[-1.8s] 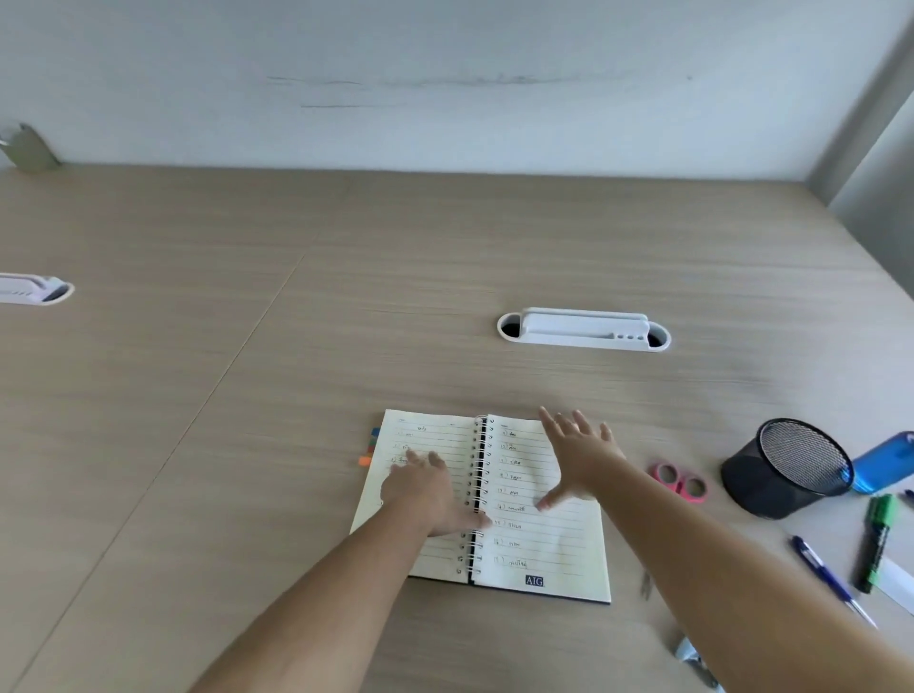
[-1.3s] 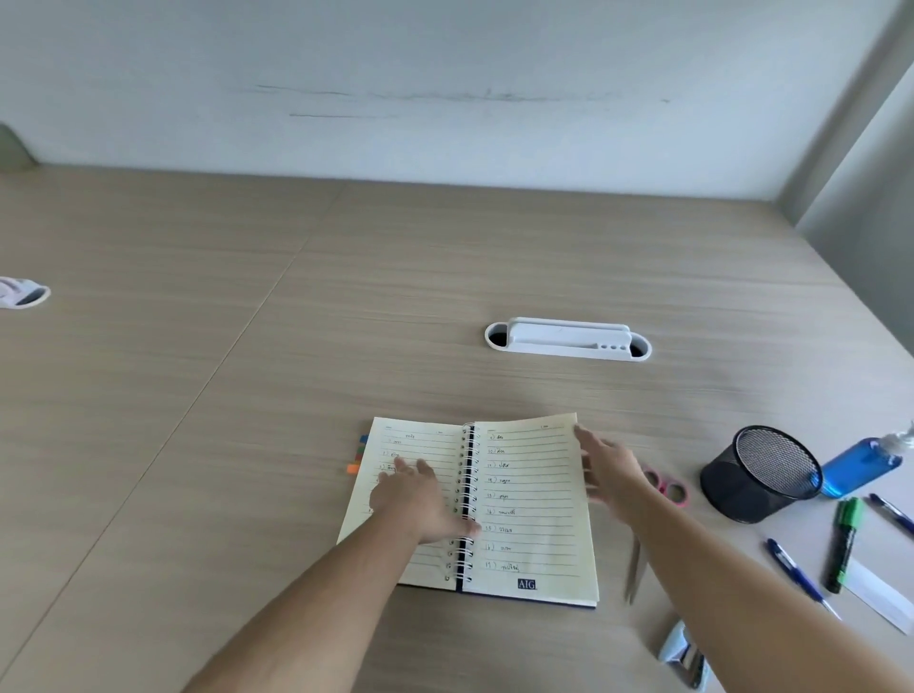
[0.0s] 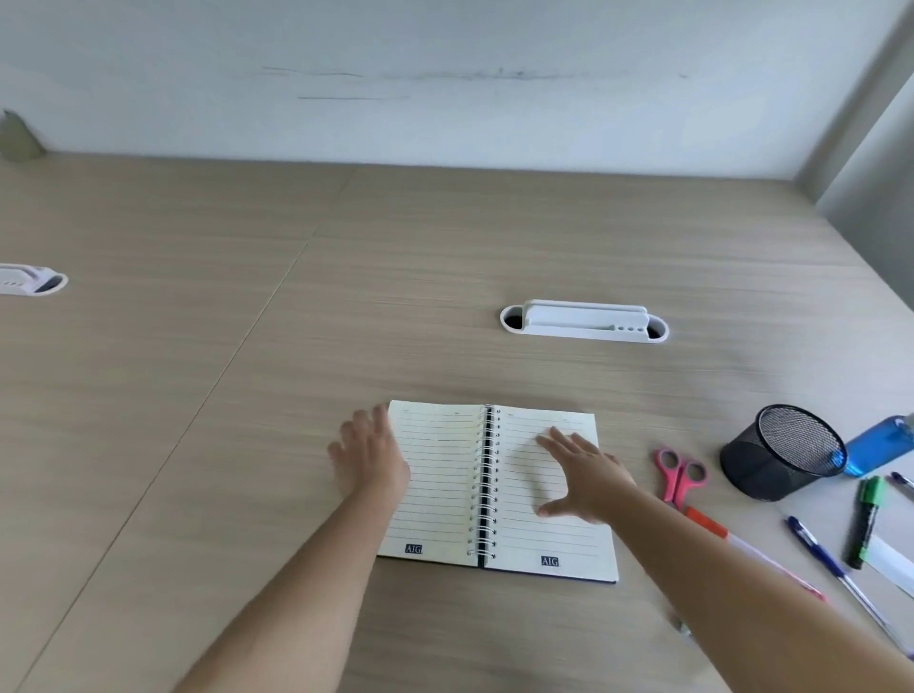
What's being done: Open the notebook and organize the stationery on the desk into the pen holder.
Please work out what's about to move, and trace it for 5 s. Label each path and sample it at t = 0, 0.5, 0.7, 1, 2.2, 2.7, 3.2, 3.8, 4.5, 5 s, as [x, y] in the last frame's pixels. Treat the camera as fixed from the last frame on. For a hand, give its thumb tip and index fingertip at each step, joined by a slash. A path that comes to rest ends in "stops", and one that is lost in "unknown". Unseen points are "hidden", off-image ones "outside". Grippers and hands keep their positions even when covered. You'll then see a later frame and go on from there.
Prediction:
spiral notebook: [487, 487] [487, 488] [487, 488] [488, 480] [496, 385] [487, 382] stops
pink-handled scissors: [676, 487] [676, 487] [676, 487] [676, 487] [676, 487] [676, 487] [679, 505] [828, 328] [796, 412] [792, 408]
orange-capped pen: [748, 550] [748, 550] [748, 550] [748, 550] [748, 550] [748, 550] [801, 534] outside [841, 434] [811, 421]
left hand: [396, 456]/[377, 413] [470, 489]/[473, 436] [458, 518]/[452, 466] [444, 545]/[435, 489] [497, 416]/[490, 382] [685, 477]/[661, 461] [650, 447]/[645, 445] [775, 272]/[775, 271] [782, 382]/[756, 353] [774, 541]/[724, 530]
right hand: [536, 510]/[536, 428] [534, 506]/[537, 430] [527, 535]/[533, 466] [536, 574]/[543, 497] [629, 419]/[619, 411] [743, 547]/[740, 538] [778, 546]/[774, 537] [904, 378]/[897, 378] [842, 430]/[847, 407] [842, 541]/[829, 528]

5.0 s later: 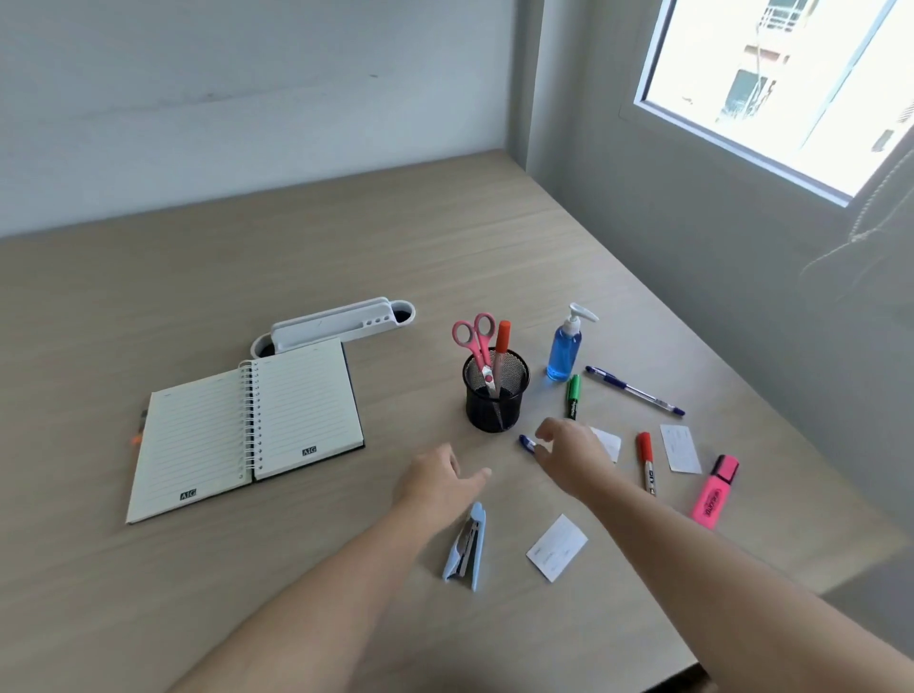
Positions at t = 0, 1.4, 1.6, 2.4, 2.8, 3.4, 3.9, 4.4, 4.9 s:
light blue stapler: [467, 547] [484, 382] stops
blue ballpoint pen: [531, 446] [515, 359] [515, 358] [513, 340] stops
green marker: [573, 402] [573, 402] [573, 402] [573, 402] [572, 415] [515, 316] [485, 374] [492, 355] [495, 364]
red-capped marker: [647, 467] [647, 467] [647, 467] [647, 467] [659, 474] [567, 333] [513, 368] stops
left hand: [488, 468]/[455, 475] [496, 374]/[482, 361] [486, 381]/[477, 368] [583, 394]/[570, 394] [580, 402]/[564, 404] [525, 306]/[507, 294] [492, 373]/[477, 377] [497, 343]/[493, 337] [630, 396]/[628, 387]
right hand: [543, 442]/[539, 434] [510, 343]/[518, 357] [511, 351]/[517, 346] [650, 435]/[658, 448] [650, 452]/[669, 458] [563, 327]/[570, 332] [515, 371]/[520, 385] [572, 346]/[578, 367] [726, 449]/[743, 477]

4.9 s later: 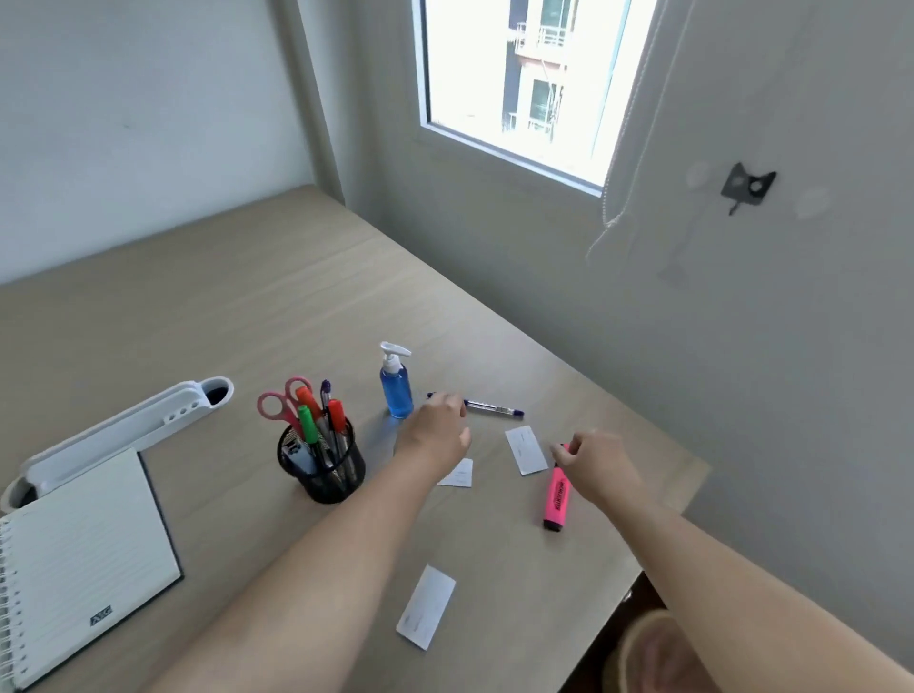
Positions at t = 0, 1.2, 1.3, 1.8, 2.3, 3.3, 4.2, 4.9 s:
blue ballpoint pen: [478, 406] [377, 398] [315, 412] [287, 422] [314, 442] [129, 414] stops
pink highlighter: [558, 492] [441, 390] [383, 400] [328, 430] [345, 444] [187, 417] stops
black mesh pen holder: [324, 462] [324, 462] [324, 462] [324, 462] [324, 462] [324, 462] [221, 450] [189, 424]
left hand: [462, 420]/[460, 409] [341, 382]/[343, 382] [275, 382]/[285, 384] [268, 398]/[269, 415] [297, 419]/[302, 416] [264, 441]/[231, 419] [186, 451]/[174, 453] [149, 429]/[134, 429]
right hand: [556, 442]/[573, 466] [425, 356]/[431, 377] [373, 368]/[381, 384] [316, 425]/[325, 419] [327, 438]/[329, 424] [345, 420]/[340, 394] [241, 415]/[243, 416] [205, 384]/[211, 387]

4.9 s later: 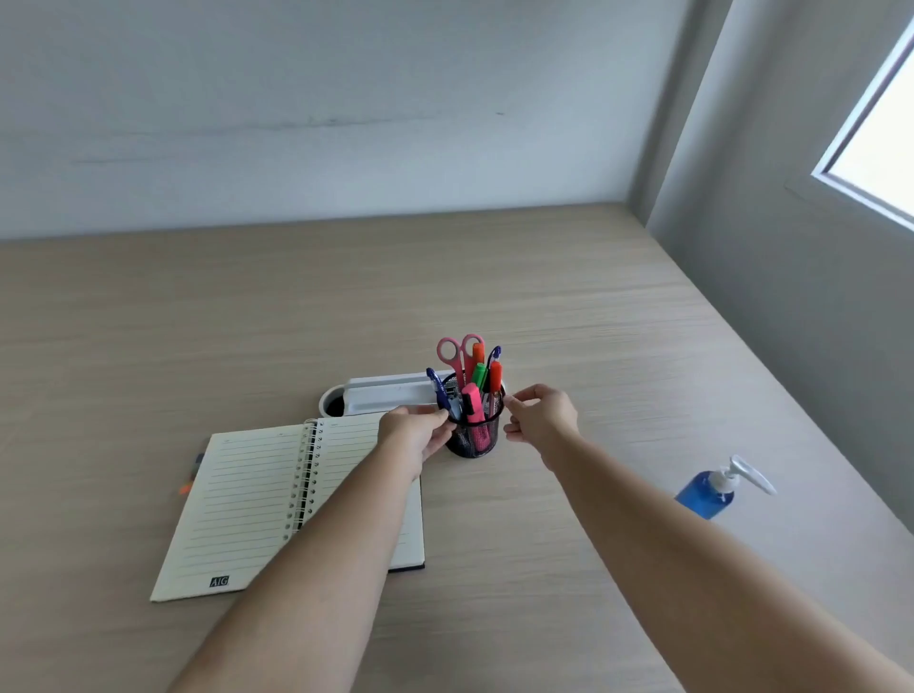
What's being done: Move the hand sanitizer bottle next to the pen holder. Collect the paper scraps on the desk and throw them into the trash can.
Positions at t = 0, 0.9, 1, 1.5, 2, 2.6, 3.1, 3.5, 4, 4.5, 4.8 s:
blue hand sanitizer bottle: [707, 493] [706, 503] [704, 502] [623, 430] [571, 406] stops
white paper scrap: outside outside outside outside outside outside outside outside [725, 691] [696, 624] [593, 582]
white paper scrap: outside outside outside outside outside outside outside outside outside [783, 692] [648, 618]
left hand: [448, 413]/[439, 409] [709, 508]/[720, 469] [715, 508]/[727, 477] [648, 415]/[632, 395] [588, 391]/[573, 376] [611, 526]/[597, 499] outside outside [714, 667]/[731, 680] [732, 680]/[727, 649] [612, 614]/[610, 593]
right hand: [508, 395]/[511, 401] [698, 533]/[710, 512] [693, 530]/[710, 511] [627, 457]/[621, 436] [576, 425]/[571, 403] [688, 515]/[674, 501] outside/[841, 691] outside outside [756, 643]/[770, 658] [771, 661]/[694, 577]

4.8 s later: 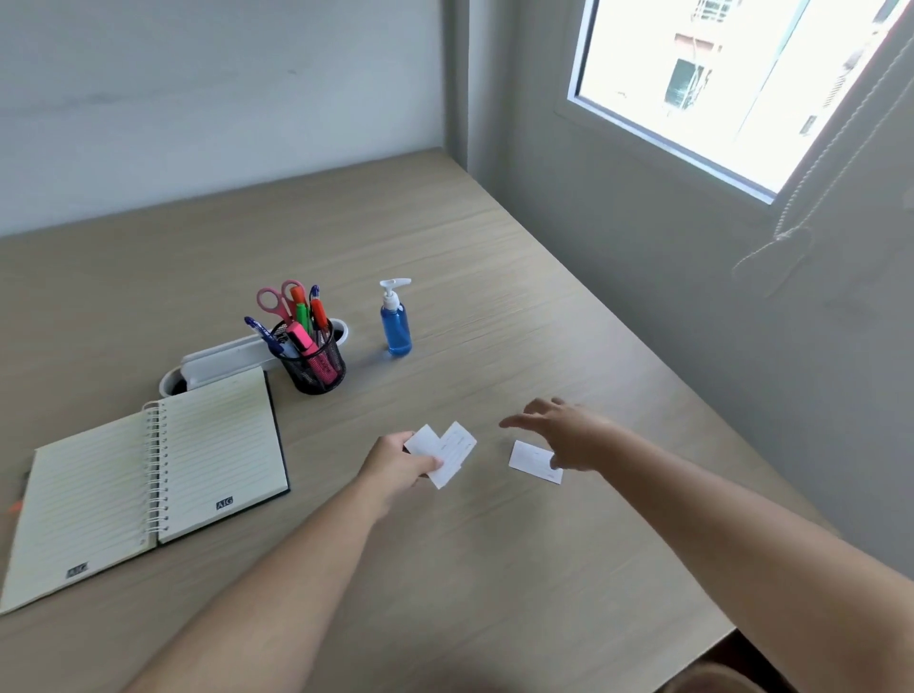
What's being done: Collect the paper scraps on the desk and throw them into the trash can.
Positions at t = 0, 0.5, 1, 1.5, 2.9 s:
white paper scrap: [427, 449] [419, 463] [422, 476] [421, 470] outside
white paper scrap: [453, 450] [446, 468] [450, 481] [448, 476] outside
white paper scrap: [536, 462] [533, 465] [536, 466] [546, 449] outside
left hand: [439, 464]/[438, 450] [432, 480]/[432, 464] [437, 493]/[434, 473] [433, 490]/[432, 474] outside
right hand: [556, 457]/[502, 420] [547, 453]/[498, 431] [560, 465]/[510, 436] [542, 476]/[540, 427] outside

